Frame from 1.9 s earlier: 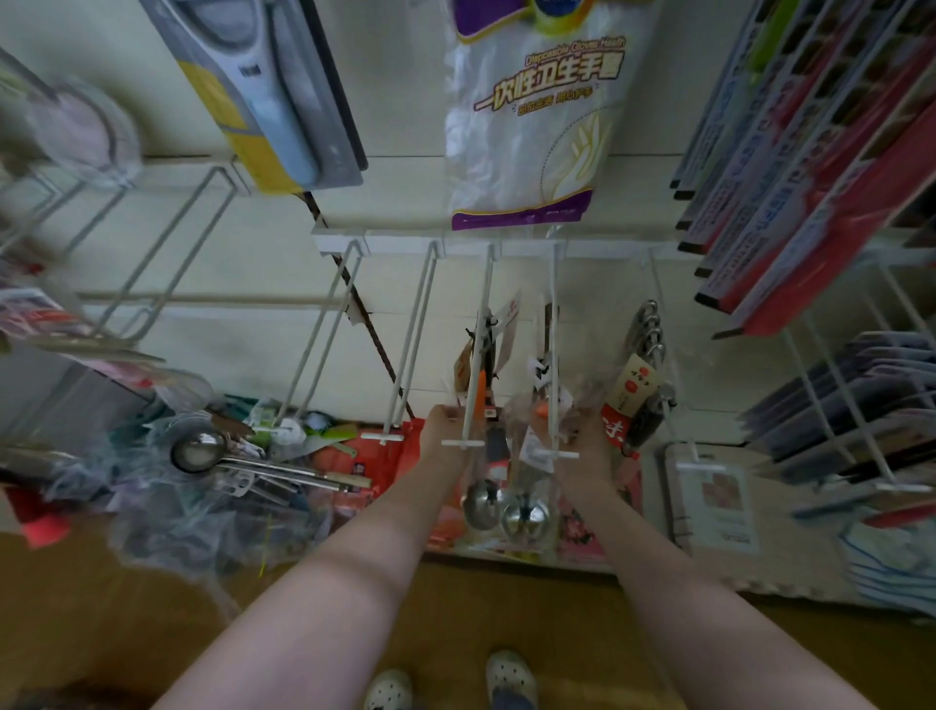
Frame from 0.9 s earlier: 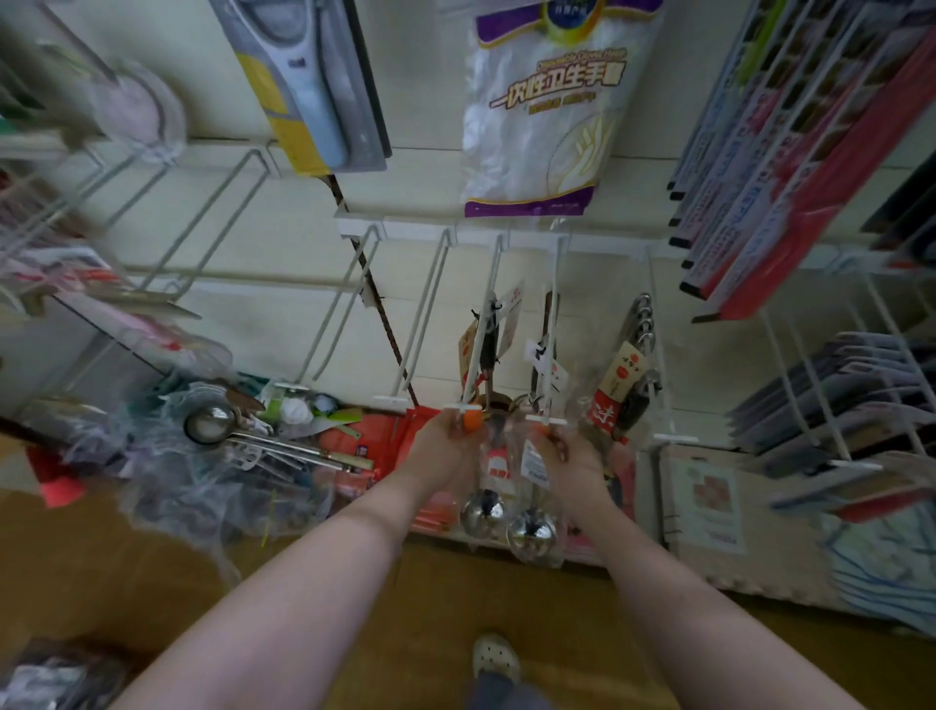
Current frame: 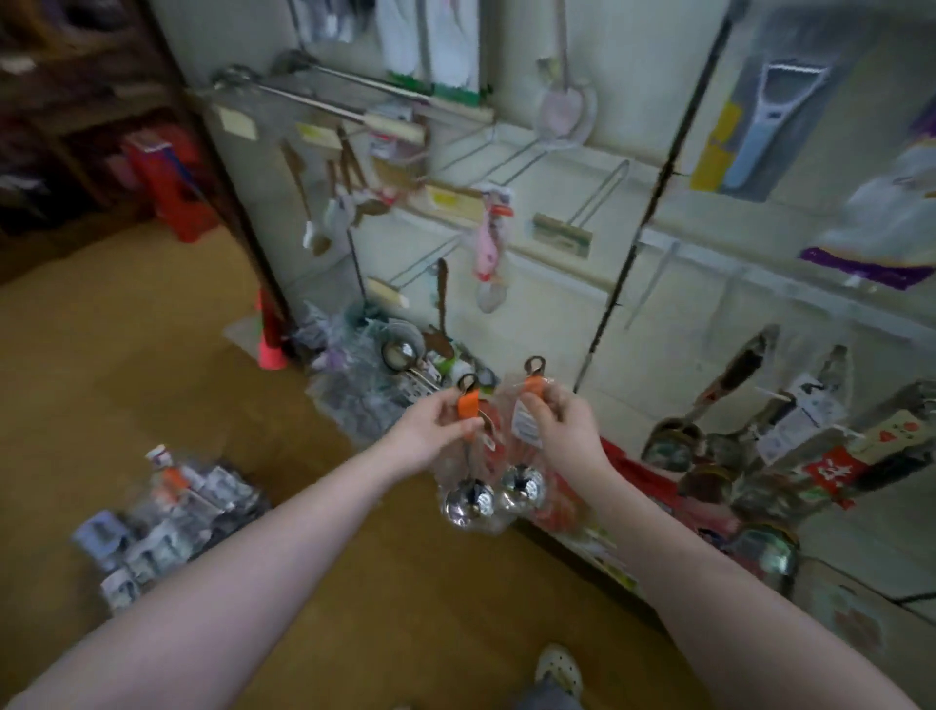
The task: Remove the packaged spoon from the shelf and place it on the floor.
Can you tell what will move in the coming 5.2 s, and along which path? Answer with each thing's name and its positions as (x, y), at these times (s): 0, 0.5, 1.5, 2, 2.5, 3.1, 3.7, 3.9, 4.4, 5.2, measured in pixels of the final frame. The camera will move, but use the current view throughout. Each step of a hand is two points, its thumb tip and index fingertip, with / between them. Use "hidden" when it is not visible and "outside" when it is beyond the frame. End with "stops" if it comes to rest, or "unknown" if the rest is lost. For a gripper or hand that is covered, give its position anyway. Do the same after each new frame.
small bagged ladle with orange handle: (468, 455) outside outside outside outside outside (100, 496) (134, 500) (163, 507) (158, 502)
bagged orange-handled ladle with white label: (526, 439) (142, 517) outside outside outside (99, 442) (193, 463) (202, 467) (199, 488) (198, 489)
left hand: (484, 421)/(482, 413) (17, 526)/(23, 501) outside outside outside outside (102, 499)/(104, 500) (138, 493)/(137, 492) (174, 490)/(126, 484) (168, 504)/(164, 485)
right hand: (524, 392)/(519, 392) (106, 442)/(105, 447) outside outside outside (79, 448)/(91, 440) (185, 461)/(188, 463) (195, 464)/(198, 465) (196, 488)/(201, 468) (199, 489)/(189, 475)

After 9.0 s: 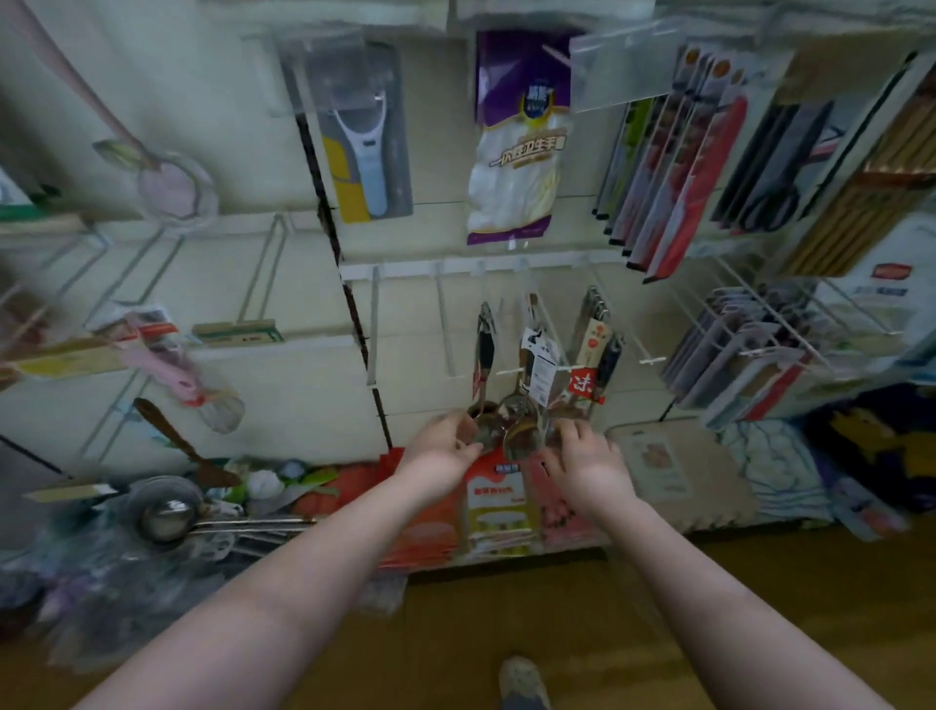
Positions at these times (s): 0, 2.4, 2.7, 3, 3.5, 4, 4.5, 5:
black-handled steel spatula with beige and red tag: (483, 373) hidden (470, 431) (481, 449) (478, 462) (452, 477) (288, 514) outside
black-handled steel spatula with white tag: (537, 378) hidden (544, 406) (544, 407) (549, 434) (514, 471) (318, 514) outside

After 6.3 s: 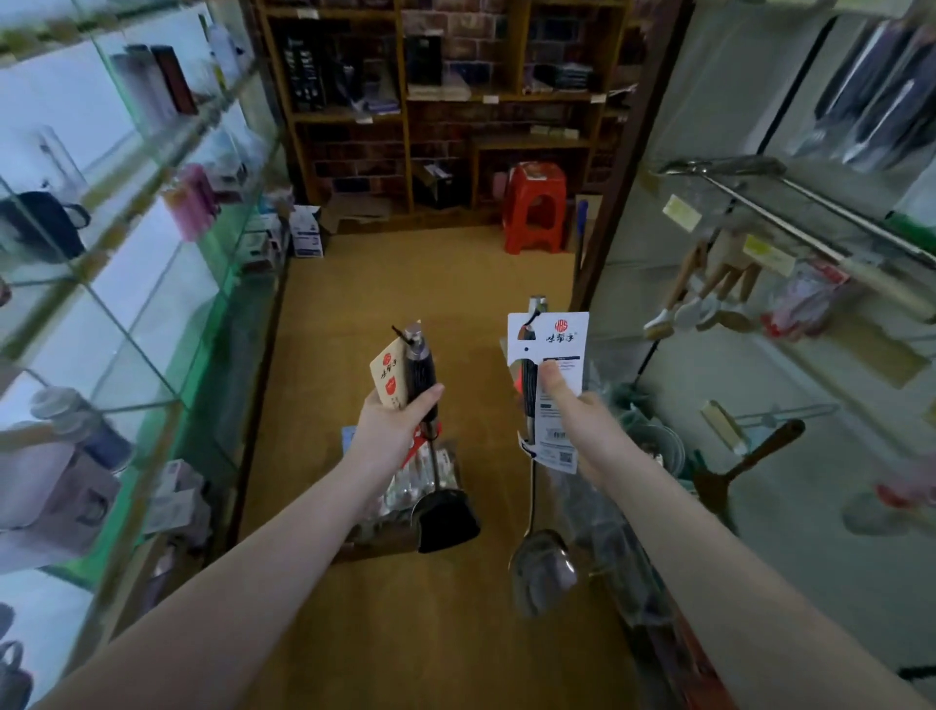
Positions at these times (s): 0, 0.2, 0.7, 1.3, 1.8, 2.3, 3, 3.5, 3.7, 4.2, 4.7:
black-handled steel spatula with beige and red tag: (430, 432) (331, 402) (262, 359) (247, 323) (265, 348) (304, 420) (332, 471) stops
black-handled steel spatula with white tag: (534, 451) (444, 406) (353, 359) (316, 333) (330, 364) (354, 435) (360, 471) stops
left hand: (443, 383)/(425, 376) (368, 379)/(359, 378) (275, 358)/(271, 366) (270, 354)/(260, 347) (286, 373)/(286, 375) (319, 420)/(314, 415) (345, 445)/(339, 442) (347, 447)/(339, 449) (347, 449)/(335, 441) (347, 456)/(328, 444) (346, 455)/(324, 437)
right hand: (538, 344)/(529, 386) (452, 336)/(446, 367) (343, 347)/(353, 340) (314, 337)/(324, 327) (333, 365)/(342, 360) (358, 421)/(363, 420) (363, 444)/(369, 449) (362, 449)/(369, 453) (367, 449)/(373, 455) (367, 457)/(382, 449) (363, 488)/(364, 465)

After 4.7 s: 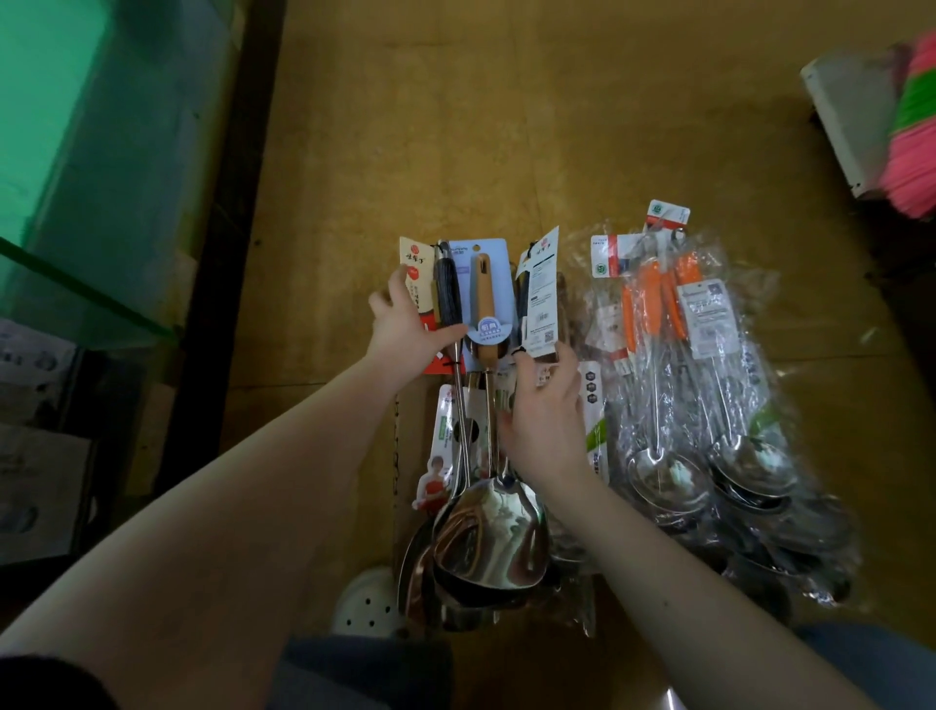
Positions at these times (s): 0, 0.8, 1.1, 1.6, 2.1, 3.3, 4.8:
black-handled steel spatula with white tag: (515, 403) (520, 407) (547, 396) (547, 396) hidden hidden hidden
left hand: (467, 325)/(403, 263) (461, 322)/(423, 284) (510, 336)/(467, 297) unknown
right hand: (513, 420)/(519, 358) (514, 408)/(527, 366) (543, 402)/(548, 348) unknown

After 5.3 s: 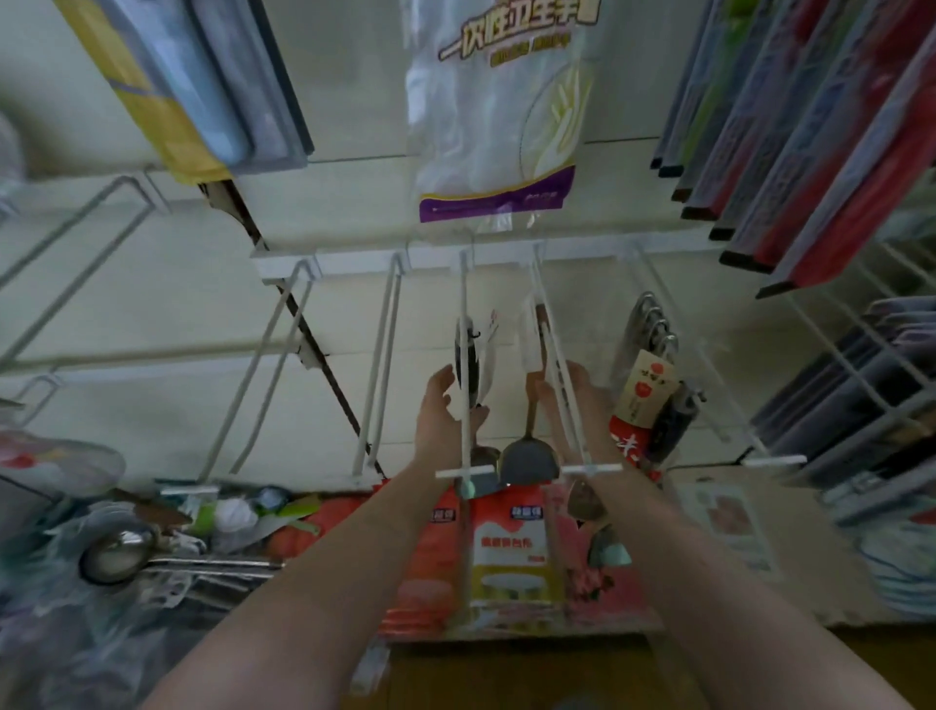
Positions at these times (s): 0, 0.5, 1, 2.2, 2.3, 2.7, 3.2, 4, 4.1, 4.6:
black-handled steel spatula with white tag: (472, 398) (474, 439) (476, 505) outside outside hidden hidden hidden hidden hidden
wooden-handled dark spatula with white card: (534, 398) (544, 447) (560, 523) outside outside hidden hidden hidden hidden hidden

